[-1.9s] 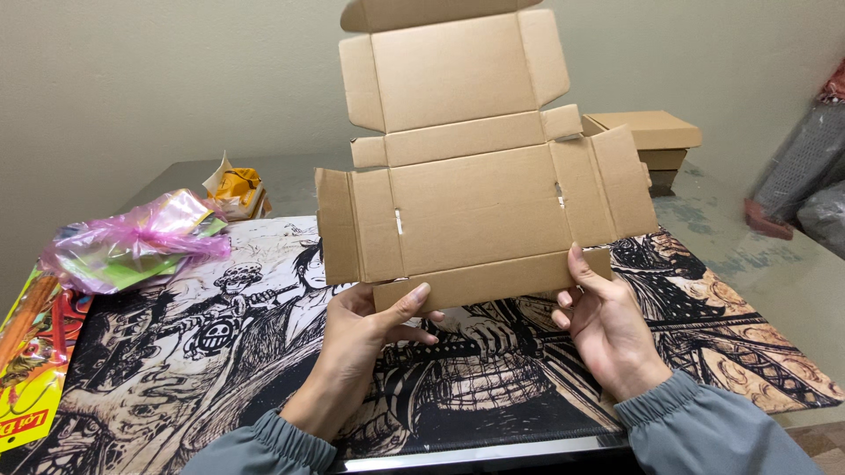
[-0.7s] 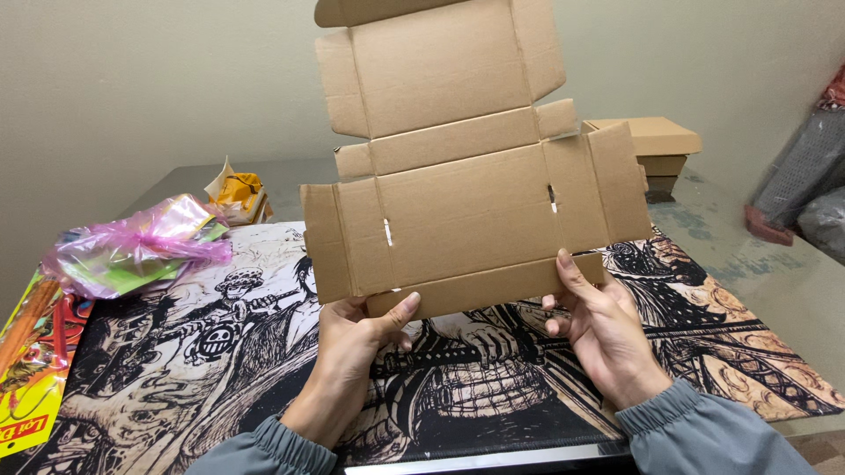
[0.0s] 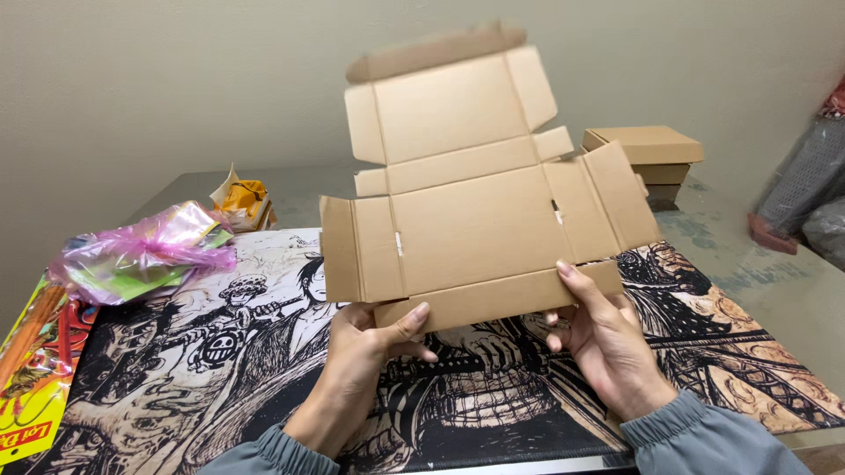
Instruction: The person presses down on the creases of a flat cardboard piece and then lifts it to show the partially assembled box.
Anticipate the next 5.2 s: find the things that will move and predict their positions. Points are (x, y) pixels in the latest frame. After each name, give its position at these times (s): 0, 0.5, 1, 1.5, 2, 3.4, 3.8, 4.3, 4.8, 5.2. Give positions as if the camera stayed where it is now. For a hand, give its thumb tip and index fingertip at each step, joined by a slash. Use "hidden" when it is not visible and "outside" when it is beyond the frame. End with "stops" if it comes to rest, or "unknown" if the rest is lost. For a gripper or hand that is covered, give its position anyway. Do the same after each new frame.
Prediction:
flat brown cardboard box blank: (465, 173) (470, 181) (473, 187) (467, 196) (483, 184) (462, 199) (418, 235) (405, 228) (402, 226) (386, 219)
left hand: (428, 312)/(419, 293) (426, 314)/(405, 307) (441, 325)/(428, 304) (441, 319)/(432, 287) (430, 305)/(377, 302) (360, 276)/(404, 274) (418, 301)/(430, 295) (421, 301)/(419, 295) (435, 304)/(426, 295) (424, 299)/(425, 301)
right hand: (561, 271)/(560, 272) (552, 277)/(555, 279) (543, 285)/(541, 293) (547, 282)/(555, 279) (535, 290)/(542, 302) (547, 281)/(563, 283) (534, 288)/(521, 282) (517, 302)/(508, 302) (527, 289)/(518, 294) (522, 296)/(514, 298)

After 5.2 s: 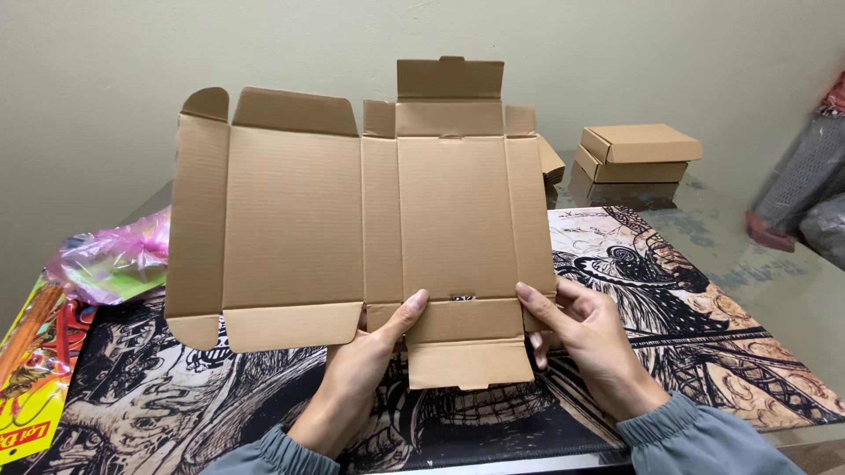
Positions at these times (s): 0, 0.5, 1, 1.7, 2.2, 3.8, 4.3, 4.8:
flat brown cardboard box blank: (385, 218) (380, 215) (378, 215) (388, 233) (362, 221) (375, 246) (408, 238) (420, 220)
left hand: (424, 297)/(425, 300) (418, 294)/(418, 288) (417, 294)/(409, 281) (440, 305)/(428, 277) (429, 299)/(422, 273) unknown
right hand: (522, 295)/(514, 297) (529, 288)/(531, 300) (528, 288)/(526, 296) (516, 304)/(505, 288) (500, 321)/(490, 316) (514, 304)/(502, 308) (563, 268)/(553, 266) (569, 265)/(564, 267)

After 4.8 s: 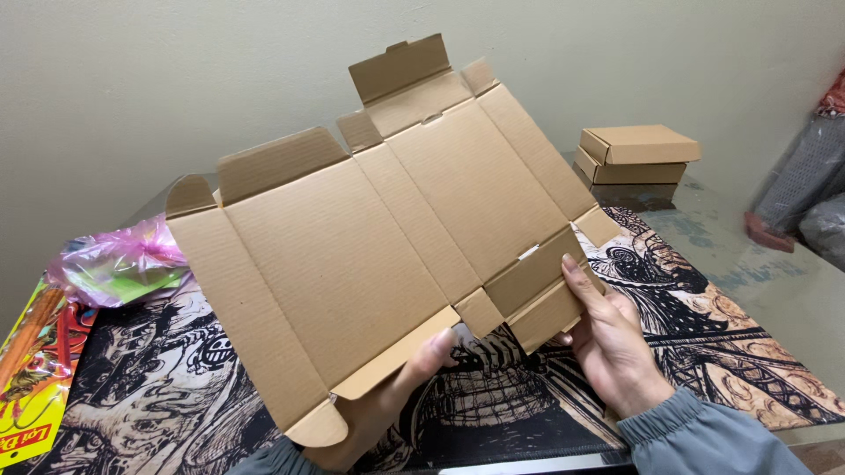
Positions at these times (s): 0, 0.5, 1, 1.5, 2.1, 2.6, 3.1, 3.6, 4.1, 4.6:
flat brown cardboard box blank: (419, 222) (449, 195) (449, 196) (465, 203) (467, 197) (484, 192) (488, 195) (486, 196) (491, 190) (515, 206)
left hand: outside/(418, 399) (429, 315)/(466, 355) (422, 312)/(436, 340) (417, 300)/(428, 288) (406, 292)/(416, 273) (423, 301)/(430, 288) (438, 317)/(441, 300) (439, 321)/(442, 300) (440, 322)/(440, 295) (452, 333)/(449, 302)
right hand: (567, 265)/(562, 268) (584, 259)/(575, 260) (556, 271)/(559, 267) (577, 262)/(588, 261) (551, 273)/(569, 274) (565, 267)/(582, 276) (571, 261)/(573, 282) (560, 266)/(556, 292) (570, 262)/(581, 314) (552, 267)/(557, 295)

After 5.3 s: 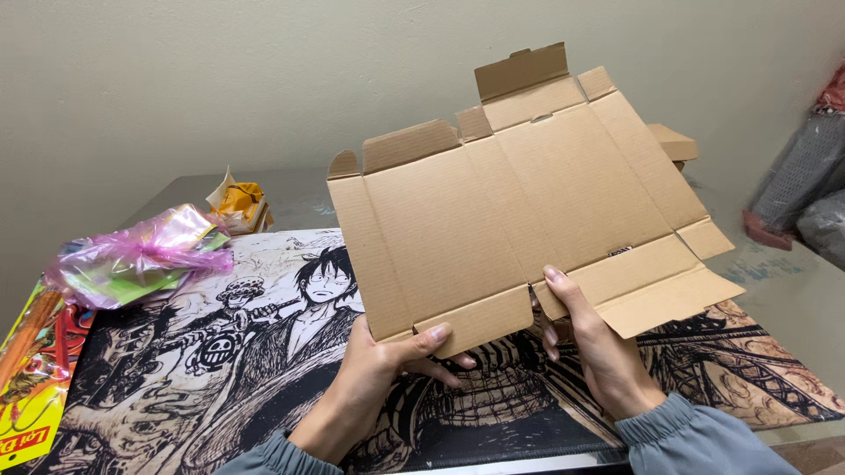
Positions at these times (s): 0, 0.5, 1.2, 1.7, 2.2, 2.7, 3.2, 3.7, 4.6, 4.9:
flat brown cardboard box blank: (512, 207) (513, 203) (517, 204) (534, 205) (511, 213) (508, 213) (512, 207) (499, 208) (475, 184) (470, 181)
left hand: (451, 332)/(449, 306) (449, 331)/(447, 305) (453, 333)/(449, 310) (437, 309)/(436, 301) (472, 349)/(459, 308) (473, 348)/(459, 315) (453, 324)/(459, 316) (474, 357)/(468, 314) (457, 327)/(457, 357) (413, 291)/(411, 285)
right hand: (548, 268)/(548, 306) (548, 268)/(558, 306) (540, 272)/(552, 321) (522, 293)/(544, 336) (533, 285)/(539, 288) (523, 293)/(526, 300) (529, 285)/(533, 297) (510, 307)/(506, 305) (503, 317)/(505, 320) (500, 323)/(493, 321)

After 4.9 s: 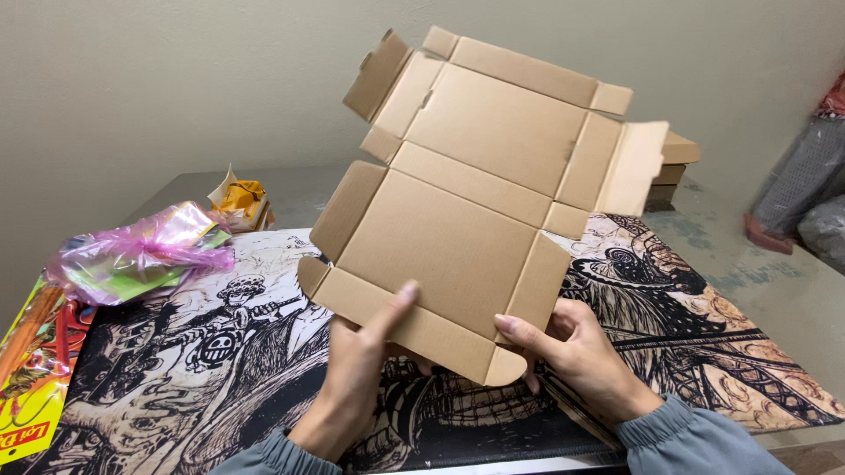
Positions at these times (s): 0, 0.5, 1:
flat brown cardboard box blank: (473, 181) (457, 171) (425, 152)
left hand: (415, 290)/(412, 284) (426, 300)/(440, 314) (418, 293)/(383, 289)
right hand: (501, 323)/(494, 322) (543, 279)/(531, 261) (531, 286)/(522, 288)

